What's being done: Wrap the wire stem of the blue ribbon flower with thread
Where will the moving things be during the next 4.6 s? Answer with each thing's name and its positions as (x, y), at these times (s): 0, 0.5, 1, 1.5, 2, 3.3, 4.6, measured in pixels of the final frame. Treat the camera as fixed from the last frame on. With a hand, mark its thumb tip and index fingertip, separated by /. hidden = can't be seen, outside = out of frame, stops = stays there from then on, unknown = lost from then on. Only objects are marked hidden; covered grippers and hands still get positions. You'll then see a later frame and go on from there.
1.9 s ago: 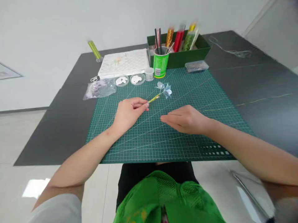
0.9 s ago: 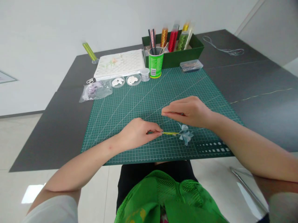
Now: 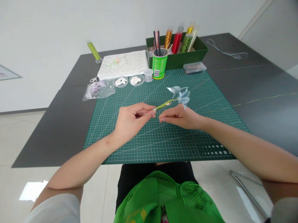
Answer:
blue ribbon flower with wire stem: (168, 103) (166, 103) (166, 117) (172, 130) (176, 132) (159, 103) (176, 131)
thin green thread strand: (219, 109) (219, 111) (224, 110) (232, 108) (230, 109) (219, 109) (224, 107)
left hand: (156, 112)/(157, 110) (157, 112)/(156, 112) (156, 121)/(156, 123) (160, 131)/(162, 133) (162, 133)/(163, 135) (151, 109)/(152, 107) (164, 131)/(164, 133)
right hand: (160, 121)/(160, 123) (165, 126)/(161, 127) (167, 126)/(163, 129) (166, 115)/(165, 117) (164, 112)/(165, 112) (163, 123)/(163, 124) (164, 113)/(165, 113)

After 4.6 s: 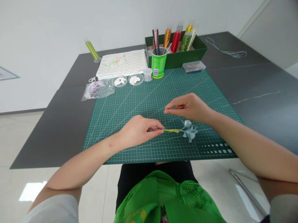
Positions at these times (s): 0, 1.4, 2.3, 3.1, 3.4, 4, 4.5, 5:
blue ribbon flower with wire stem: (176, 131) (150, 84) (155, 91) (161, 116) (172, 125) (173, 114) (151, 88) (153, 91)
thin green thread strand: (223, 106) (171, 137) (197, 112) (170, 128) (172, 118) (160, 109) (152, 109) (151, 113)
left hand: (163, 131)/(164, 133) (141, 95)/(143, 91) (146, 102)/(149, 97) (155, 118)/(155, 122) (159, 127)/(160, 130) (157, 118)/(158, 119) (141, 97)/(142, 98) (144, 100)/(144, 102)
right hand: (163, 112)/(164, 113) (182, 133)/(180, 130) (152, 107)/(148, 101) (167, 114)/(167, 119) (164, 108)/(163, 111) (158, 104)/(160, 107) (156, 111)/(151, 114) (158, 118)/(152, 118)

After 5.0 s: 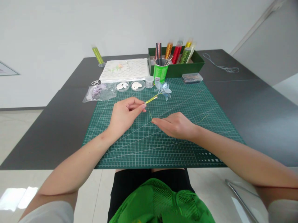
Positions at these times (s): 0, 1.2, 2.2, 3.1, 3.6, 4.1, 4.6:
blue ribbon flower with wire stem: (155, 98) (162, 111) (165, 120) (169, 125) (171, 126) (173, 131) (177, 135)
thin green thread strand: (152, 118) (158, 118) (159, 114) (167, 114) (171, 109) (167, 108) (173, 116)
left hand: (146, 106)/(146, 107) (150, 115)/(147, 117) (157, 122)/(158, 117) (157, 126)/(159, 124) (160, 126)/(157, 125) (162, 131)/(160, 130) (165, 134)/(164, 132)
right hand: (158, 123)/(152, 123) (164, 118)/(156, 120) (166, 115)/(158, 115) (168, 112)/(170, 117) (171, 106)/(173, 110) (168, 105)/(166, 106) (167, 104)/(164, 105)

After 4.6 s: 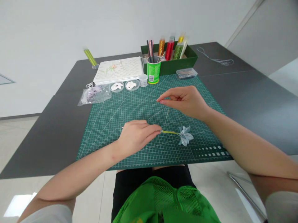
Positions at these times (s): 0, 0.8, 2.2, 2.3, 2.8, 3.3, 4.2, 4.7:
blue ribbon flower with wire stem: (173, 133) (169, 117) (163, 120) (164, 122) (168, 124) (161, 107) (154, 103) (167, 126)
thin green thread strand: (167, 114) (154, 110) (156, 109) (157, 107) (159, 108) (153, 108) (147, 124) (159, 109)
left hand: (160, 132)/(159, 130) (152, 120)/(153, 118) (152, 122)/(151, 121) (153, 124)/(152, 123) (155, 127)/(155, 124) (146, 113)/(146, 111) (142, 109)/(143, 109) (155, 125)/(153, 125)
right hand: (160, 102)/(158, 103) (153, 108)/(153, 109) (158, 108)/(158, 111) (159, 105)/(159, 108) (158, 105)/(159, 107) (151, 110)/(153, 112) (155, 128)/(151, 129) (162, 106)/(161, 108)

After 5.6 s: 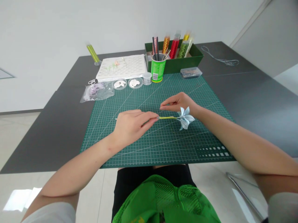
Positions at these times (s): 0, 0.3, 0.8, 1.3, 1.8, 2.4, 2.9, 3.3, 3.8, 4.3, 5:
blue ribbon flower with wire stem: (171, 118) (160, 100) (158, 100) (163, 115) (172, 123) (169, 111) (158, 99) (160, 102) (162, 111) (172, 123) (160, 96)
thin green thread strand: (160, 110) (153, 114) (152, 122) (162, 111) (164, 106) (158, 109) (152, 120) (149, 125) (162, 105) (162, 99) (152, 112)
left hand: (156, 119)/(156, 118) (145, 105)/(146, 104) (144, 106)/(146, 105) (154, 116)/(151, 116) (159, 124)/(159, 123) (154, 115)/(154, 113) (144, 105)/(146, 105) (146, 107)/(147, 106) (150, 113)/(150, 112) (159, 124)/(159, 122) (145, 104)/(148, 100)
right hand: (159, 109)/(161, 110) (156, 116)/(155, 117) (159, 125)/(156, 126) (167, 113)/(164, 115) (164, 103)/(165, 104) (157, 109)/(158, 112) (160, 123)/(155, 124) (157, 131)/(152, 130) (167, 110)/(160, 109) (164, 98)/(161, 97) (156, 114)/(153, 114)

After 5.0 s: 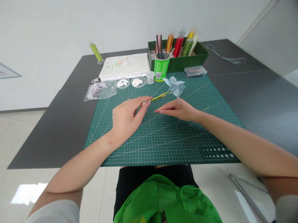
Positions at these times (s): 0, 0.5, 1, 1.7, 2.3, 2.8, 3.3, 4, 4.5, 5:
blue ribbon flower with wire stem: (163, 95) (157, 87) (160, 93) (161, 101) (172, 125) (177, 123) (170, 106) (160, 99) (168, 114) (175, 123)
thin green thread strand: (155, 111) (194, 81) (188, 99) (192, 100) (164, 111) (165, 110) (197, 100) (194, 104) (164, 108) (166, 107)
left hand: (148, 103)/(151, 100) (143, 98)/(145, 94) (148, 103)/(151, 98) (150, 107)/(150, 105) (159, 124)/(157, 126) (163, 123)/(161, 123) (154, 112)/(154, 109) (147, 105)/(147, 105) (156, 116)/(152, 117) (162, 124)/(160, 123)
right hand: (159, 113)/(155, 113) (204, 64)/(207, 74) (158, 105)/(149, 101) (159, 115)/(158, 118) (164, 108)/(165, 111) (164, 109)/(165, 109) (159, 109)/(159, 111) (157, 121)/(155, 122) (167, 107)/(165, 109) (166, 104)/(167, 108)

